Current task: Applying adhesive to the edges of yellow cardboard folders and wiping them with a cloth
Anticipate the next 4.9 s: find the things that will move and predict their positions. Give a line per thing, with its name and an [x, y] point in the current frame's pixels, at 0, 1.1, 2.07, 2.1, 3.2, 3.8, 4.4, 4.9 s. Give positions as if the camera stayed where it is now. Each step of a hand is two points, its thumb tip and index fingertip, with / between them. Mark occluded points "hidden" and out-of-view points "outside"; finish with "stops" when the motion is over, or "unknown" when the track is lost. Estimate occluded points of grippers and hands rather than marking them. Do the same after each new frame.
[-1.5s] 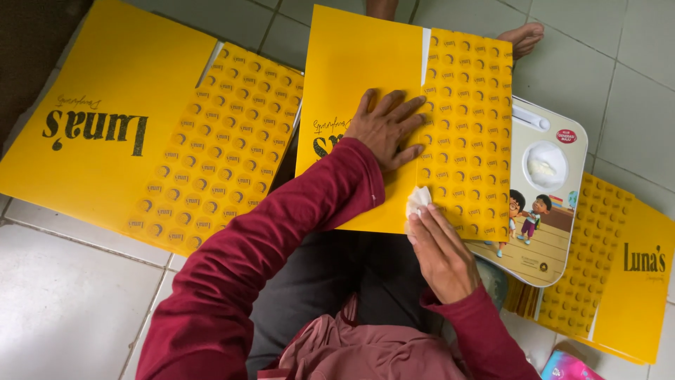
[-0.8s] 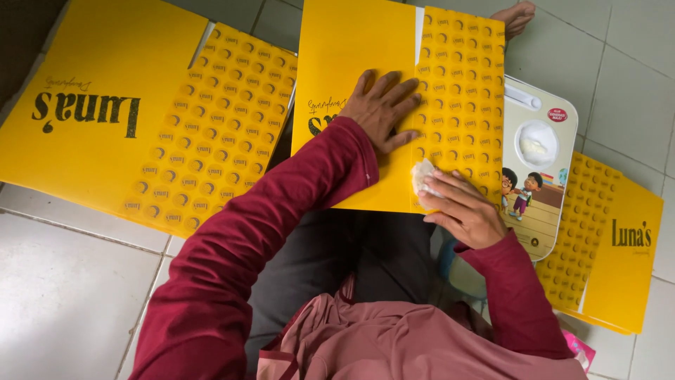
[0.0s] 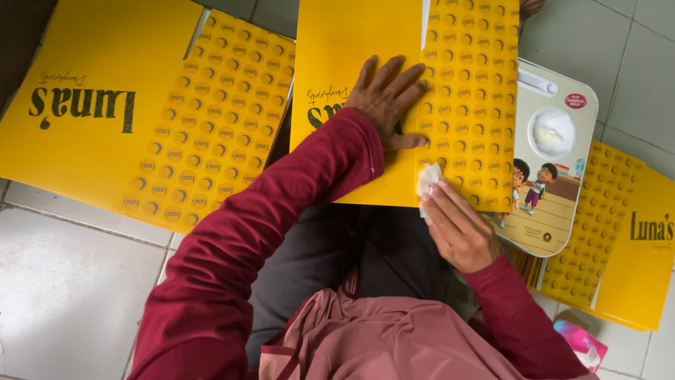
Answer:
crumpled white wiping tissue: [429, 180] [420, 88] [422, 177] [420, 175] [425, 179] [423, 57] [415, 182] [419, 99]
left hand: [429, 144]/[429, 83] [410, 106]/[422, 76] [405, 108]/[418, 80] [405, 107]/[418, 80] [407, 109]/[404, 67] stops
right hand: [428, 211]/[424, 199] [416, 119]/[410, 106] [429, 207]/[413, 188] [428, 204]/[413, 186] [421, 215]/[414, 194] [423, 92]/[409, 78] [412, 220]/[406, 197] [418, 134]/[408, 118]

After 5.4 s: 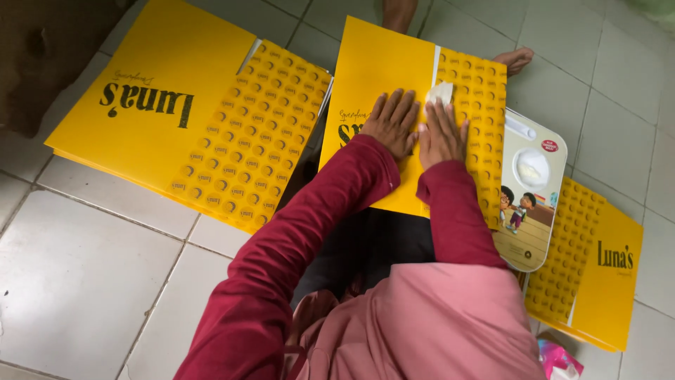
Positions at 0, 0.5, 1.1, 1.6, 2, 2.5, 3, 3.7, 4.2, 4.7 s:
crumpled white wiping tissue: [440, 95] [431, 190] [445, 67] [428, 200] [431, 159] [440, 70] [427, 194] [436, 93] [428, 125] [424, 199]
right hand: [422, 124]/[429, 102] [435, 220]/[422, 202] [447, 114]/[434, 75] [432, 228]/[418, 213] [437, 185]/[422, 174] [445, 107]/[428, 85] [429, 221]/[418, 204] [441, 124]/[425, 109] [431, 165]/[420, 137] [431, 225]/[418, 208]

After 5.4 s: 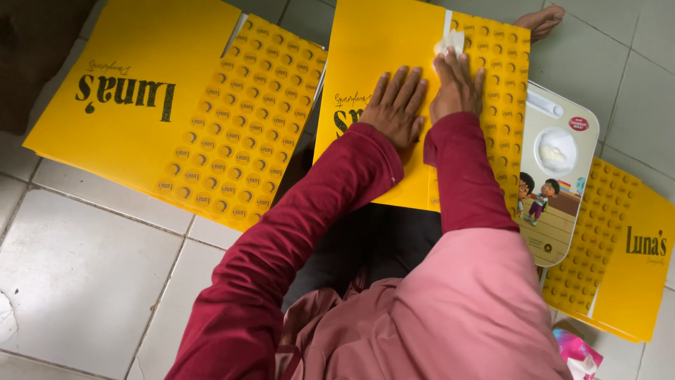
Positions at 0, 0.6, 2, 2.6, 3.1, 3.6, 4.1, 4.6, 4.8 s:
yellow Luna's cardboard folder: [424, 108] [422, 108] [420, 107] [418, 105] [418, 108] [421, 108] [414, 116] [398, 110] [346, 104]
crumpled white wiping tissue: [450, 43] [432, 184] [433, 192] [448, 51] [556, 149] [544, 145] [559, 156] stops
left hand: [425, 118]/[425, 80] [420, 122]/[423, 84] [417, 120]/[420, 83] [418, 119]/[420, 81] [420, 119]/[422, 81] [420, 116]/[420, 80] [399, 91]/[411, 63] [311, 166]/[284, 129] [239, 157]/[209, 112]
right hand: [450, 94]/[436, 61] [435, 220]/[424, 195] [437, 226]/[424, 202] [444, 92]/[434, 63] [569, 151]/[597, 133] [544, 149]/[536, 150] [590, 169]/[594, 150] [494, 145]/[513, 130] [455, 137]/[475, 118]

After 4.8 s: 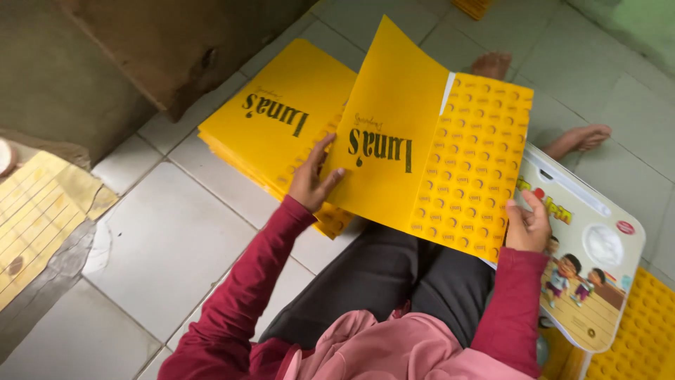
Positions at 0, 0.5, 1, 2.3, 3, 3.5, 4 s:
yellow Luna's cardboard folder: [427, 153] [321, 141] [322, 138] hidden hidden hidden hidden
bunch of yellow Luna's folders: [283, 121] [283, 121] [312, 144] [302, 138] [301, 137] [299, 138] [307, 131]
left hand: [341, 170]/[333, 134] [238, 125]/[234, 115] [225, 103]/[228, 115] [226, 84]/[226, 103] [225, 83]/[222, 102] [224, 86]/[226, 106] [234, 92]/[231, 100]
right hand: [508, 202]/[526, 191] [351, 205]/[358, 190] [356, 204]/[369, 184] [336, 220]/[356, 188] [335, 218]/[353, 187] [331, 220]/[357, 187] [347, 180]/[358, 172]

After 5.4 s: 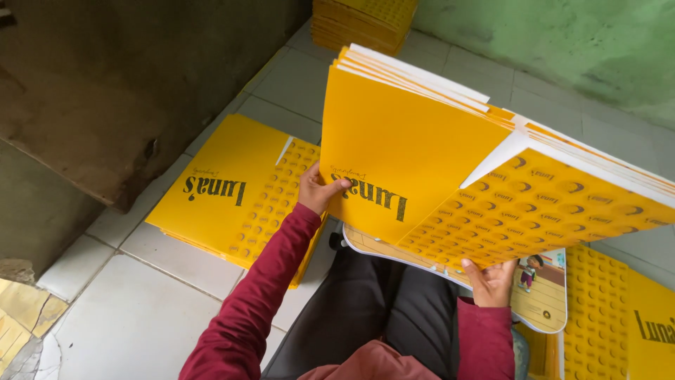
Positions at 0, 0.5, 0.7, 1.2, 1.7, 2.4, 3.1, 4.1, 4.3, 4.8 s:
bunch of yellow Luna's folders: [469, 174] [462, 88] [454, 73] [293, 94] [271, 189] [272, 206] [242, 193] stops
yellow Luna's cardboard folder: hidden [620, 311] [620, 311] [620, 311] [620, 311] [620, 311] [620, 311] outside outside [441, 236]
left hand: [349, 182]/[343, 162] [355, 151]/[343, 151] [278, 147]/[257, 118] [147, 156]/[117, 129] [209, 220]/[197, 224] [211, 209]/[185, 230] [359, 240]/[349, 219] [597, 339]/[589, 328] [639, 334]/[638, 313] [504, 379]/[501, 366]
right hand: [467, 261]/[504, 236] [436, 198]/[452, 178] [462, 193]/[498, 188] [377, 56]/[390, 1] [282, 127]/[285, 104] [280, 144]/[294, 136] [437, 294]/[439, 276] outside outside [566, 255]/[562, 226]

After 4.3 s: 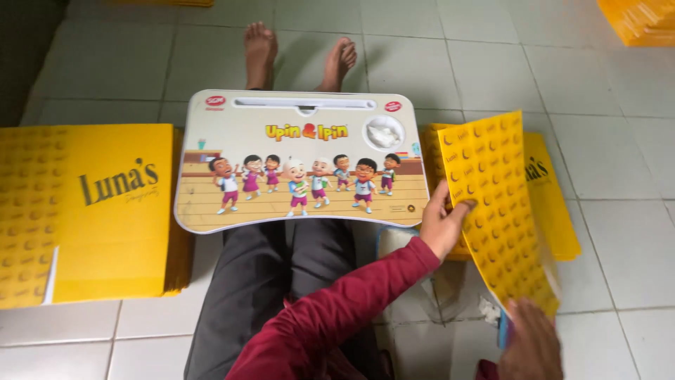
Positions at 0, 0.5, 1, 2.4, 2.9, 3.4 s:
yellow Luna's cardboard folder: [500, 216] [304, 178] [283, 175] [285, 151] [285, 151] [303, 163]
thin glue applicator stick: hidden hidden hidden [445, 289] [457, 306] [404, 252]
left hand: [470, 201]/[468, 182] [376, 294]/[381, 278] [270, 266]/[285, 262] [268, 238]/[278, 245] [260, 232]/[271, 246] [274, 243]/[284, 245]
right hand: [520, 328]/[514, 305] [411, 149]/[395, 123] [330, 253]/[324, 240] [453, 297]/[454, 296] [484, 299]/[480, 304] [411, 257]/[408, 251]

